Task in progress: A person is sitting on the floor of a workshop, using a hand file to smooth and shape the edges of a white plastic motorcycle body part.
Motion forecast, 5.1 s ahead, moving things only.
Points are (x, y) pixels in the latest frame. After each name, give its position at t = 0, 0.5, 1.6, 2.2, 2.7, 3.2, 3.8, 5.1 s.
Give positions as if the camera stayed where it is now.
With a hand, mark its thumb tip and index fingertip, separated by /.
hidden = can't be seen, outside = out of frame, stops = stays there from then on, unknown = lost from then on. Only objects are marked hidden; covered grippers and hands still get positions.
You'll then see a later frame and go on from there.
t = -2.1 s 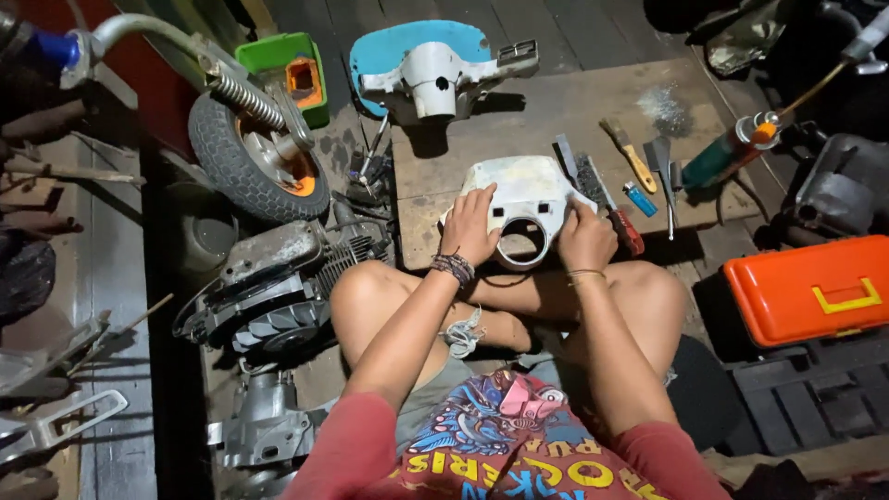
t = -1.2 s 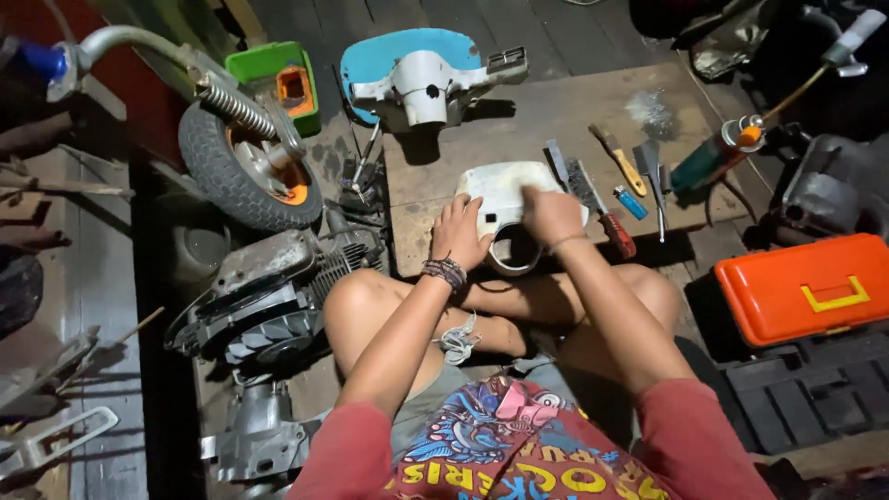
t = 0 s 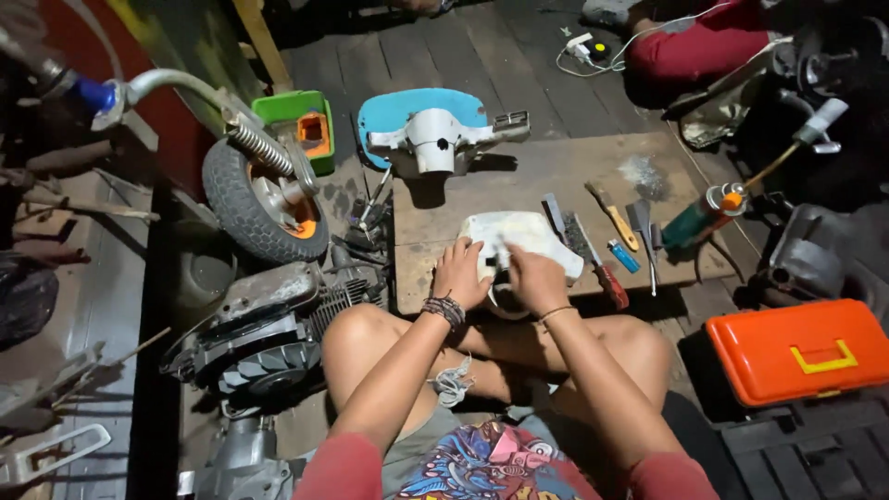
small gray abrasive piece: (503, 246) (568, 252) (579, 272) (539, 264) (573, 257) (525, 262) (571, 261) (530, 261)
left hand: (490, 281)/(480, 245) (489, 280)/(479, 244) (505, 269)/(500, 257) stops
right hand: (515, 265)/(508, 247) (568, 267)/(566, 255) (575, 280)/(578, 270) (545, 284)/(540, 266) (576, 270)/(574, 255) (536, 287)/(531, 269) (570, 276)/(566, 259) (536, 290)/(529, 268)

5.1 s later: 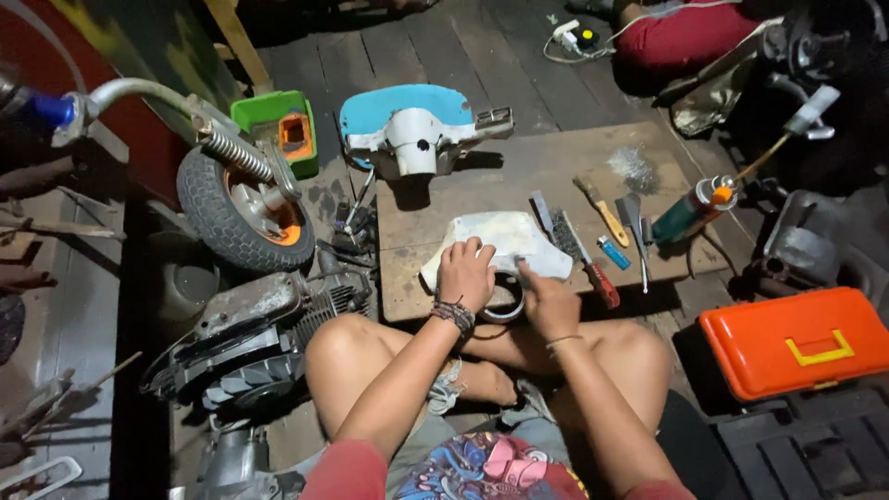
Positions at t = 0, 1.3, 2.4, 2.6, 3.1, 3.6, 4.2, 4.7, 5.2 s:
small gray abrasive piece: (521, 261) (562, 251) (553, 243) (514, 256) (563, 258) (527, 242) (549, 234) (527, 259) (565, 259)
right hand: (529, 290)/(520, 268) (566, 262)/(558, 251) (554, 254)/(563, 251) (525, 269)/(520, 258) (565, 266)/(566, 262) (538, 252)/(532, 240) (554, 239)/(553, 233) (538, 276)/(528, 258) (562, 274)/(560, 262)

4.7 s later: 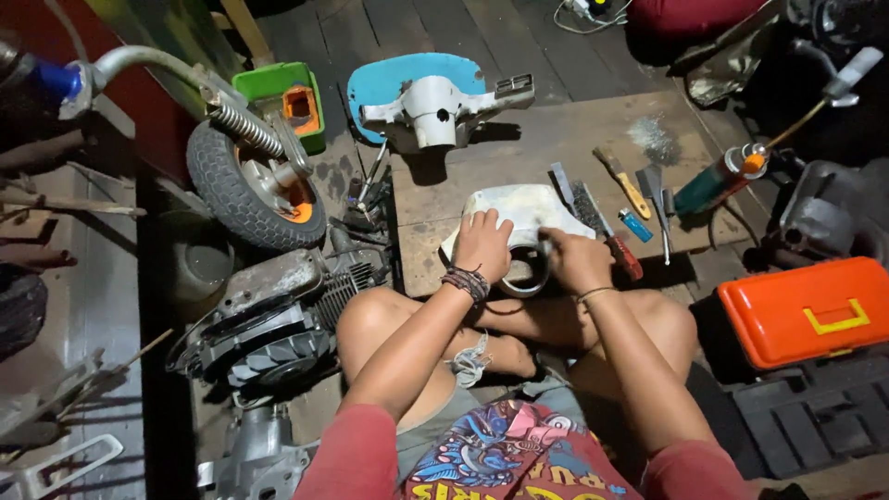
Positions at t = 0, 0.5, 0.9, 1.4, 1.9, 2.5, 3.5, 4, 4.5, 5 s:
small gray abrasive piece: (543, 235) (582, 234) (588, 234) (558, 240) (555, 242) (580, 237) (547, 234) (580, 227) (546, 216) (564, 220)
right hand: (555, 252)/(544, 234) (579, 250)/(577, 237) (584, 254)/(583, 239) (561, 256)/(558, 242) (561, 260)/(555, 242) (578, 254)/(576, 242) (553, 252)/(547, 238) (585, 235)/(581, 232) (557, 232)/(550, 222) (566, 232)/(562, 226)

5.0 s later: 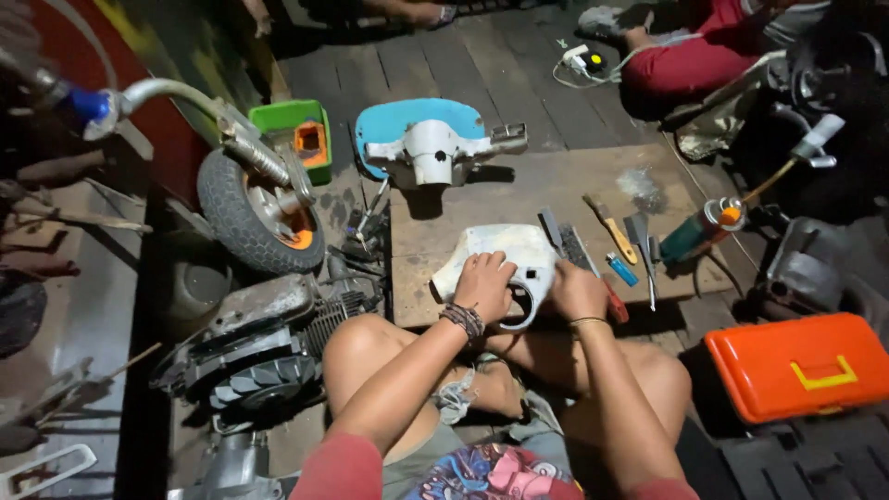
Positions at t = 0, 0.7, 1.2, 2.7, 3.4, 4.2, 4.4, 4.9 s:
small gray abrasive piece: (557, 261) (563, 262) (564, 257) (544, 240) (545, 248) (548, 259) (554, 263) (569, 275)
left hand: (507, 292)/(509, 273) (521, 280)/(516, 262) (526, 271)/(523, 252) (526, 270)/(517, 252) (527, 269)/(518, 251) (528, 271)/(519, 252) (525, 276)/(518, 257) (519, 296)/(523, 265)
right hand: (559, 273)/(555, 267) (569, 277)/(562, 272) (570, 264)/(567, 261) (551, 250)/(543, 242) (566, 256)/(562, 250) (552, 278)/(544, 262) (564, 289)/(560, 276) (568, 288)/(566, 275)

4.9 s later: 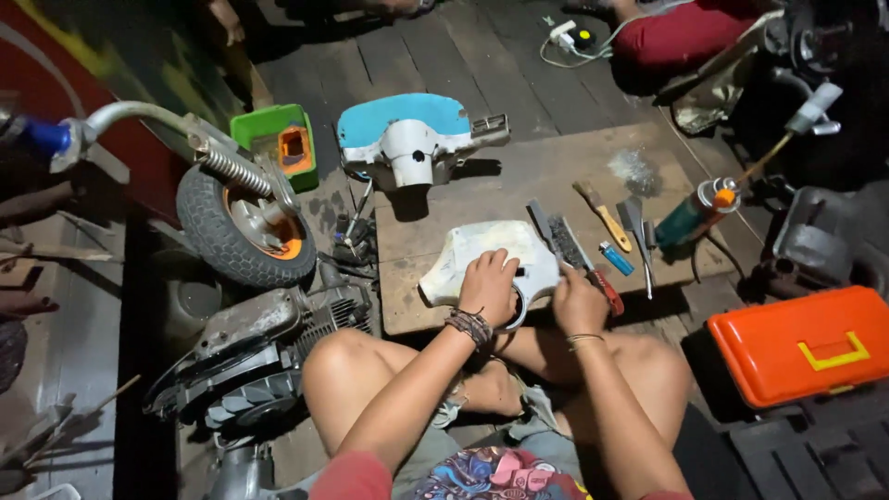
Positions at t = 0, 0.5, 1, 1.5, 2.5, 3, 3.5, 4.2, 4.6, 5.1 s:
small gray abrasive piece: (563, 268) (565, 262) (523, 265) (569, 274) (453, 249) (443, 256) (425, 257) (435, 254) (440, 253) (460, 248)
left hand: (512, 294)/(515, 262) (513, 298)/(515, 259) (509, 301)/(512, 260) (510, 302)/(512, 262) (455, 263)/(450, 265) (436, 263)/(433, 269) (415, 257)/(414, 272) (441, 256)/(437, 272) (431, 252)/(429, 264) (453, 253)/(448, 264)
right hand: (562, 282)/(560, 268) (567, 279)/(562, 264) (535, 295)/(527, 272) (565, 287)/(565, 275) (469, 286)/(488, 236) (465, 283)/(486, 234) stops

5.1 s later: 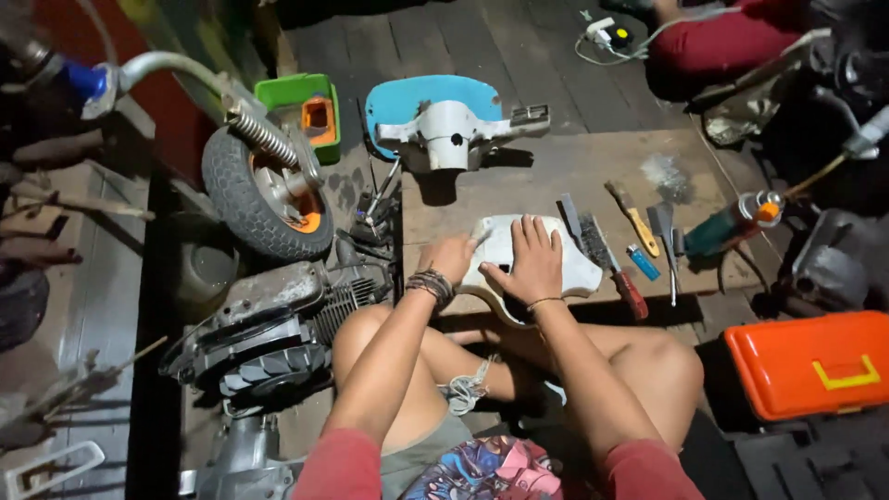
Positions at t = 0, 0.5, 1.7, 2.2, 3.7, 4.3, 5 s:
small gray abrasive piece: (481, 236) (458, 246) (457, 238) (475, 237) (480, 238) (473, 237) (473, 237)
left hand: (474, 241)/(466, 251) (452, 245)/(442, 256) (448, 233)/(444, 255) (467, 241)/(459, 256) (480, 241)/(471, 252) (468, 238)/(462, 255) (466, 239)/(457, 258)

